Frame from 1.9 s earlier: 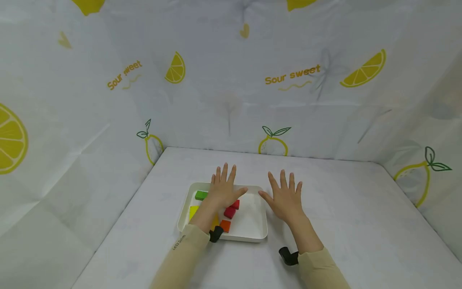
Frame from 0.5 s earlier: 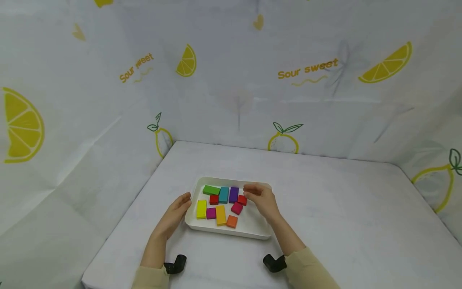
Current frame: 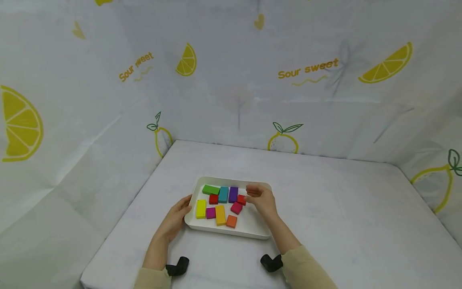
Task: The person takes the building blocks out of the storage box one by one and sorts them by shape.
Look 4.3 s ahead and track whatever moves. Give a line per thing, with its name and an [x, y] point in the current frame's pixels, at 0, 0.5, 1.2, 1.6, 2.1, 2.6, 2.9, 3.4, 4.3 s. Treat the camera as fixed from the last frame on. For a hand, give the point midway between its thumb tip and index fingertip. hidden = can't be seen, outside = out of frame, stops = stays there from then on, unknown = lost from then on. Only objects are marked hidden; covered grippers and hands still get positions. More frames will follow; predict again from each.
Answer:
bright red square block: [242, 200] [242, 200] [242, 199] [242, 199] [242, 199] [242, 198] [250, 190] [281, 183] [280, 192]
right hand: [251, 193] [251, 198] [249, 201] [249, 200] [248, 200] [250, 198] [258, 189] [289, 183] [288, 191]

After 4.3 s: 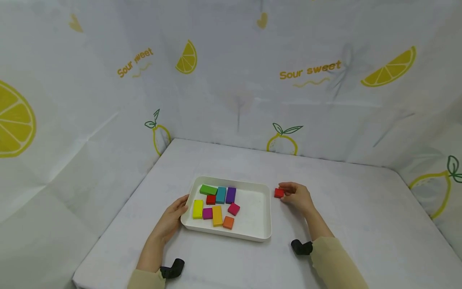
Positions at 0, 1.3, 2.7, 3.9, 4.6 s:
right hand: [287, 193] [288, 187] [242, 207] [240, 210] [244, 203]

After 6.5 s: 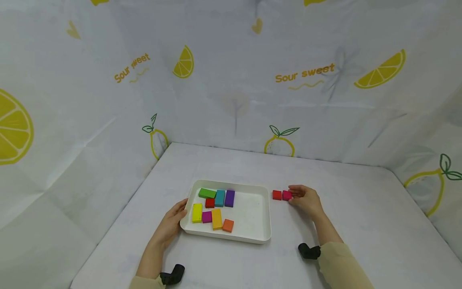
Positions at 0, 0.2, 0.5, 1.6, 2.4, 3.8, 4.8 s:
orange square block: [228, 226] [228, 226] [228, 226] [228, 226] [228, 226] [227, 225] [258, 196]
right hand: [295, 195] [295, 195] [295, 193] [267, 191] [235, 217] [232, 226] [264, 196]

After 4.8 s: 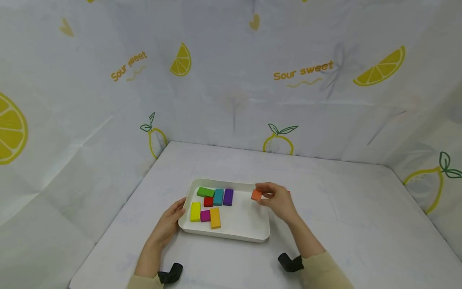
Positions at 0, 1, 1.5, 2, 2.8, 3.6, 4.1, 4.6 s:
orange square block: [256, 195] [298, 197] stops
right hand: [263, 194] [304, 193] [303, 194] [301, 194] [297, 184] [246, 188] [215, 205] [208, 211]

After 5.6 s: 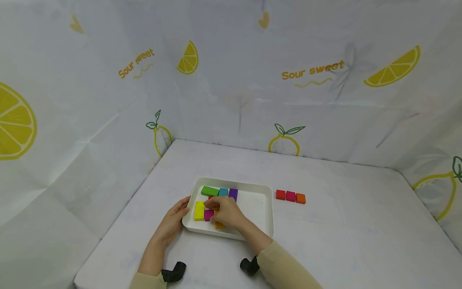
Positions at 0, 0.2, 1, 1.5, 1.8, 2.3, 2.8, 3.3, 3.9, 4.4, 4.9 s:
magenta square block: [209, 215] [209, 215] [209, 215] [209, 215] [212, 207] [248, 187] [284, 183] [313, 191] [312, 198] stops
right hand: [211, 214] [212, 214] [212, 215] [211, 212] [217, 205] [253, 184] [293, 181] [320, 188] [320, 195] [316, 196] [316, 196]

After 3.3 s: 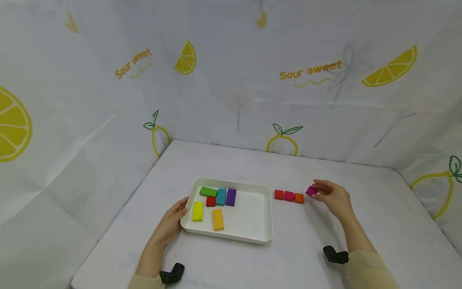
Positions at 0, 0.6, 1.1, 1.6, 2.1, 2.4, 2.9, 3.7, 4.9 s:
magenta square block: [311, 191] [310, 197] stops
right hand: [319, 188] [318, 195] [314, 196] [314, 196] [314, 197] [314, 192] [287, 181] [219, 188] [216, 201]

